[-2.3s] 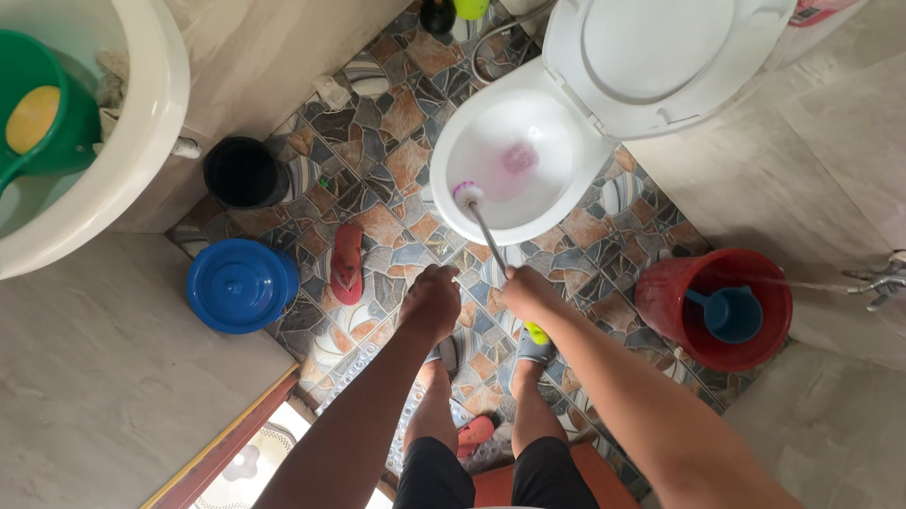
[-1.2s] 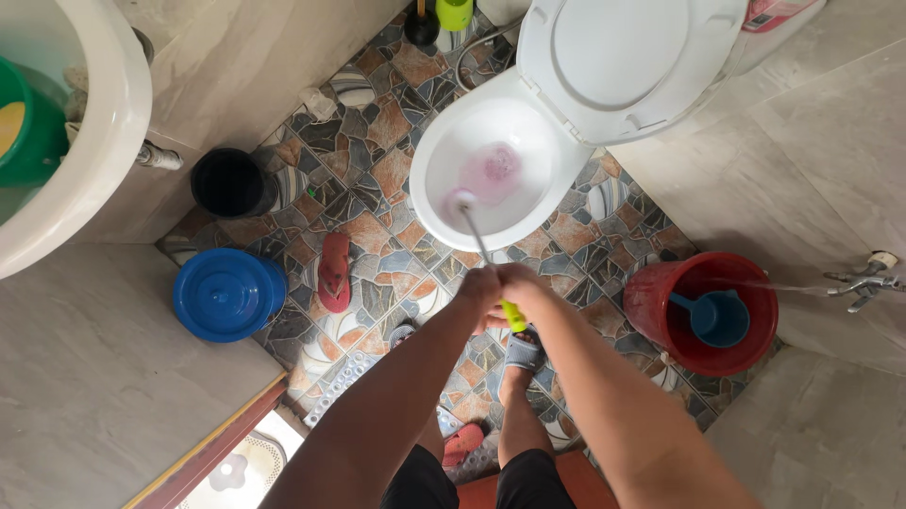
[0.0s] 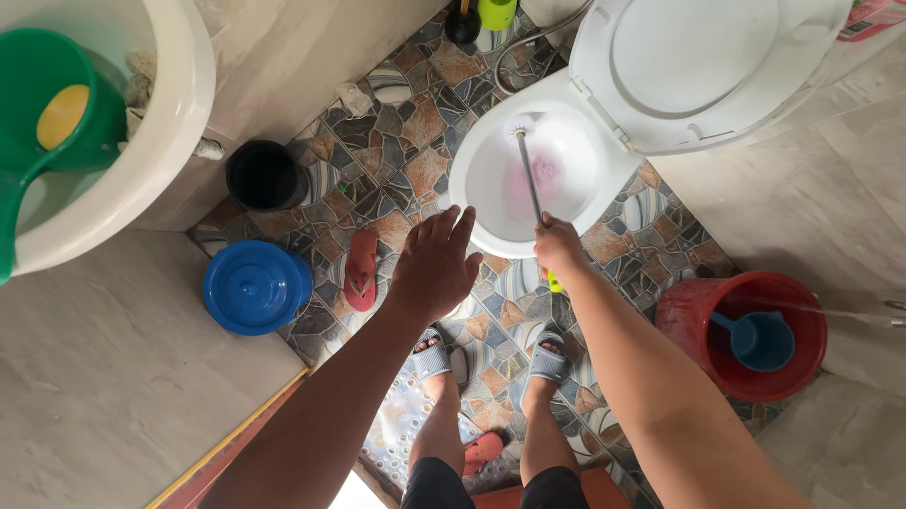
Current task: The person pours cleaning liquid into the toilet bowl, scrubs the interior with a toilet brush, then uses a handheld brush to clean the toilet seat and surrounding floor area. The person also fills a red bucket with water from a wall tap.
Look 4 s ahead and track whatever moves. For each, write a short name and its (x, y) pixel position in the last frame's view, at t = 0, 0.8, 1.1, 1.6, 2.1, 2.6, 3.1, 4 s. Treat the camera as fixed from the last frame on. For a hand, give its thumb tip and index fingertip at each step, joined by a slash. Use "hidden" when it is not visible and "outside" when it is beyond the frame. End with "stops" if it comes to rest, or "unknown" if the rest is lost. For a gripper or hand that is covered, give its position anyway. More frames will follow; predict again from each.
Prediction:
toilet brush with green grip: (537, 204) (525, 217) (605, 200) (621, 168) (655, 209) (632, 213) (598, 308) (563, 314)
left hand: (477, 257)/(466, 208) (465, 221)/(462, 219) (461, 229)/(459, 226) (488, 233)/(486, 233) (484, 246)/(482, 243) (492, 246)/(490, 241) (491, 247)/(491, 243) (464, 250)/(463, 246)
right hand: (535, 222)/(534, 225) (543, 259)/(540, 244) (625, 238)/(626, 232) (641, 207)/(642, 190) (681, 262)/(681, 237) (655, 257)/(658, 235) (633, 378)/(631, 351) (600, 383)/(597, 349)

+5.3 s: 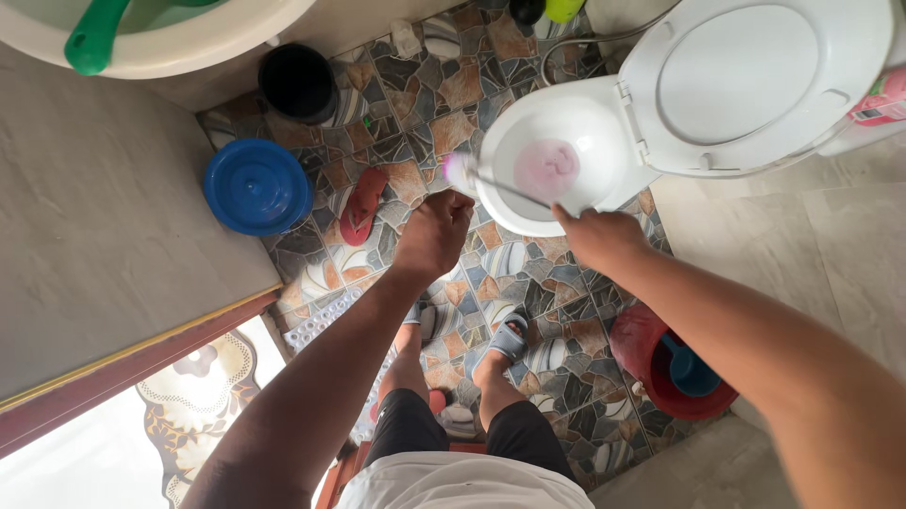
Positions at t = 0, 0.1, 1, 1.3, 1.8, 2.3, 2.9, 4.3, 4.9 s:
toilet brush with green grip: (527, 197) (525, 186) (525, 202) (562, 244) (566, 230) (622, 207) (602, 232) (605, 208) (588, 207)
left hand: (469, 207)/(469, 205) (469, 207)/(468, 206) (472, 190)/(471, 188) (475, 201)/(474, 198) (480, 202)/(479, 202) (508, 207)/(504, 206) (544, 206)/(541, 205) (529, 194)/(527, 193) (534, 192)/(531, 193)
right hand: (587, 233)/(560, 205) (581, 223)/(555, 193) (552, 242)/(558, 247) (572, 279)/(577, 268) (582, 269)/(581, 249) (644, 217)/(650, 243) (632, 251)/(631, 248) (604, 257)/(606, 238) (590, 257)/(597, 235)

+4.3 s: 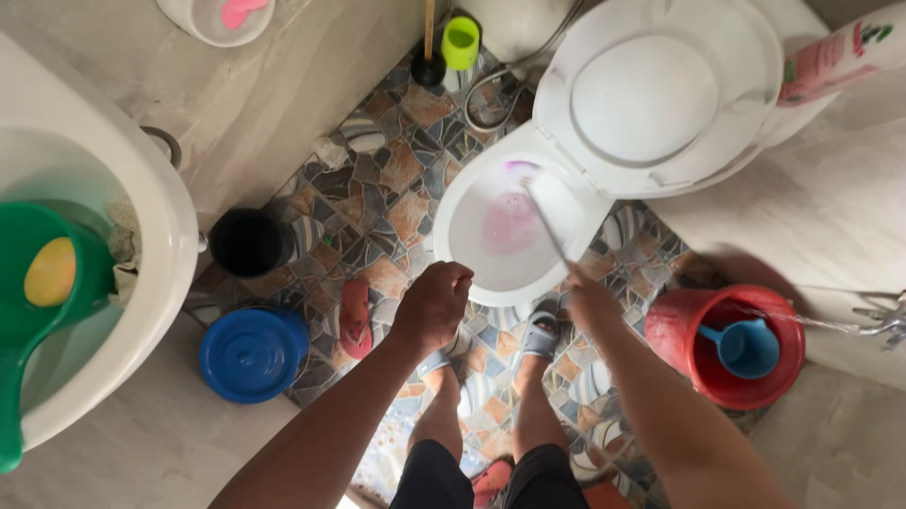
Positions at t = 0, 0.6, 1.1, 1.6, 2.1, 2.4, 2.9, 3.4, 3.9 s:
toilet brush with green grip: (553, 239) (538, 242) (520, 262) (576, 283) (495, 291) (539, 224) (504, 300) (493, 300) (554, 183)
right hand: (572, 288)/(568, 267) (560, 290)/(558, 265) (554, 304)/(544, 270) (601, 312)/(598, 300) (509, 311)/(506, 304) (540, 249)/(536, 253) (523, 328)/(521, 308) (500, 326)/(506, 325) (578, 232)/(576, 219)

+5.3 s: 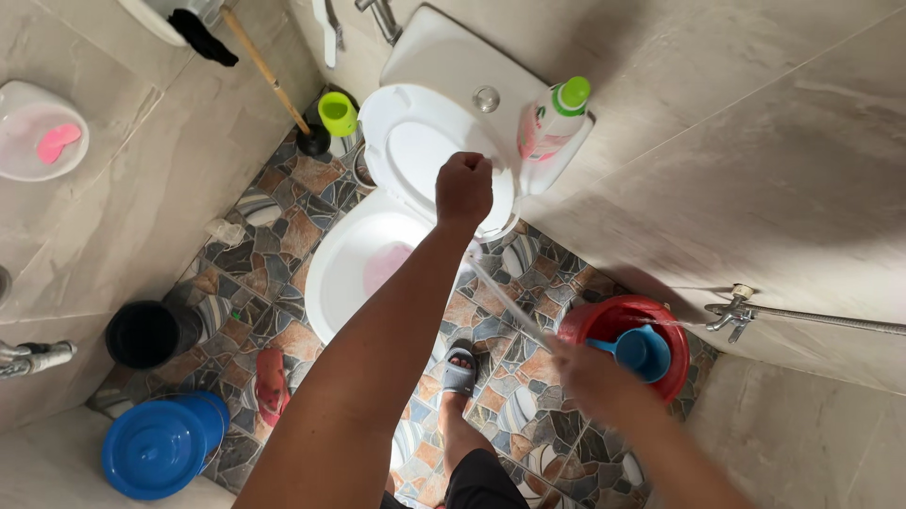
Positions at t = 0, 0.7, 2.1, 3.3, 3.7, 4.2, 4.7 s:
toilet brush with green grip: (524, 320) (529, 250) (524, 253) (465, 244) (470, 315) (463, 338) (433, 260)
white toilet lid with seat: (433, 158) (422, 188) (411, 264) (397, 268) stops
left hand: (487, 158)/(483, 160) (475, 173)/(458, 188) (384, 319)/(374, 317) (411, 320)/(406, 316) (412, 323)/(406, 318) (410, 327)/(403, 321) (397, 319)/(390, 316)
right hand: (562, 361)/(556, 342) (552, 199)/(551, 196) (551, 304)/(552, 268) (506, 300)/(503, 267) (517, 374)/(508, 338) (518, 390)/(501, 354) (485, 315)/(476, 282)

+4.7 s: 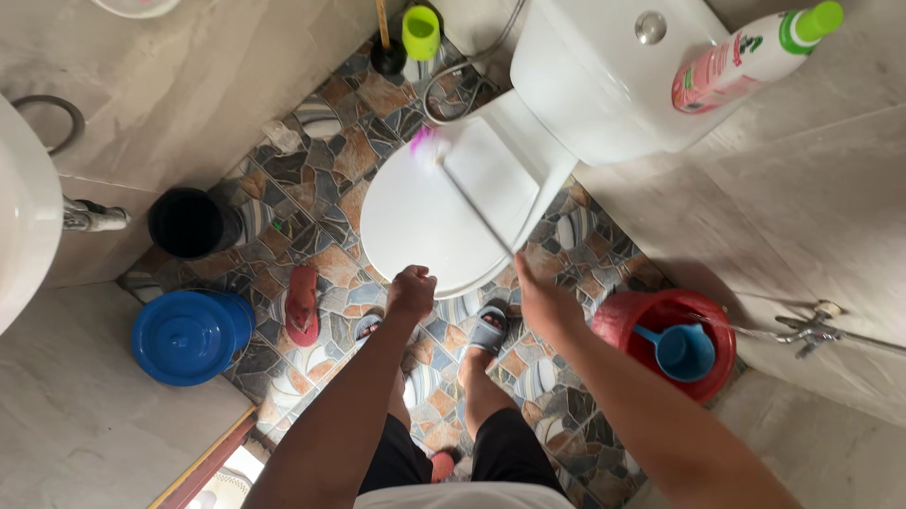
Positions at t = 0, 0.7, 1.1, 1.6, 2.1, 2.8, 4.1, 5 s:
toilet brush with green grip: (484, 222) (572, 182) (624, 247) (661, 252) (776, 244) (812, 204) (775, 187) (589, 197)
pink and white cleaner bottle: (745, 62) (745, 62) (745, 62) (745, 62) (745, 62) (720, 100) (737, 123) (557, 197)
green bottle cap: (820, 21) (820, 21) (820, 21) (820, 21) (820, 21) (778, 68) (805, 98) (584, 182)
left hand: (433, 277)/(426, 273) (452, 282)/(443, 274) (477, 279)/(471, 273) (587, 180)/(573, 168) (631, 151)/(614, 136) (658, 150)/(619, 98) (656, 168)/(640, 117) (522, 237)/(505, 201)
right hand: (529, 290)/(525, 253) (583, 246)/(582, 220) (615, 318)/(615, 287) (603, 325)/(606, 294) (625, 289)/(621, 286) (667, 264)/(660, 257) (648, 233)/(648, 234) (587, 214)/(587, 213)

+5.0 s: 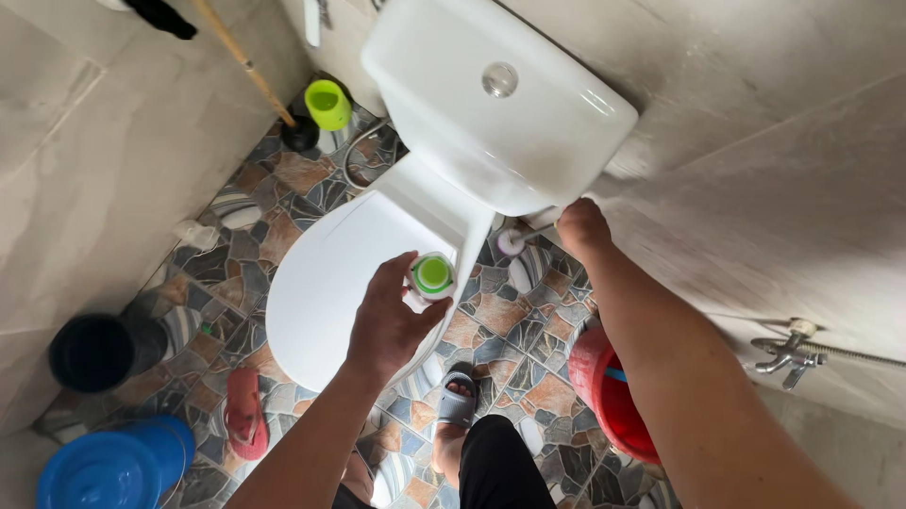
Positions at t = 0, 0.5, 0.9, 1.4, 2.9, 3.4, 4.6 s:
toilet brush with green grip: (541, 229) (532, 226) (527, 221) (598, 180) stops
pink and white cleaner bottle: (428, 281) (442, 265) (443, 257) (437, 260) outside outside outside
green bottle cap: (433, 271) (450, 254) (450, 247) (441, 252) hidden hidden hidden
left hand: (448, 305)/(416, 256) (457, 285)/(429, 246) (458, 274)/(427, 237) (457, 278)/(427, 237) (210, 344)/(178, 212) (467, 109)/outside outside
right hand: (570, 226)/(571, 225) (550, 210)/(558, 192) (558, 193)/(563, 183) (544, 224)/(558, 233) (97, 235)/(210, 212) outside outside

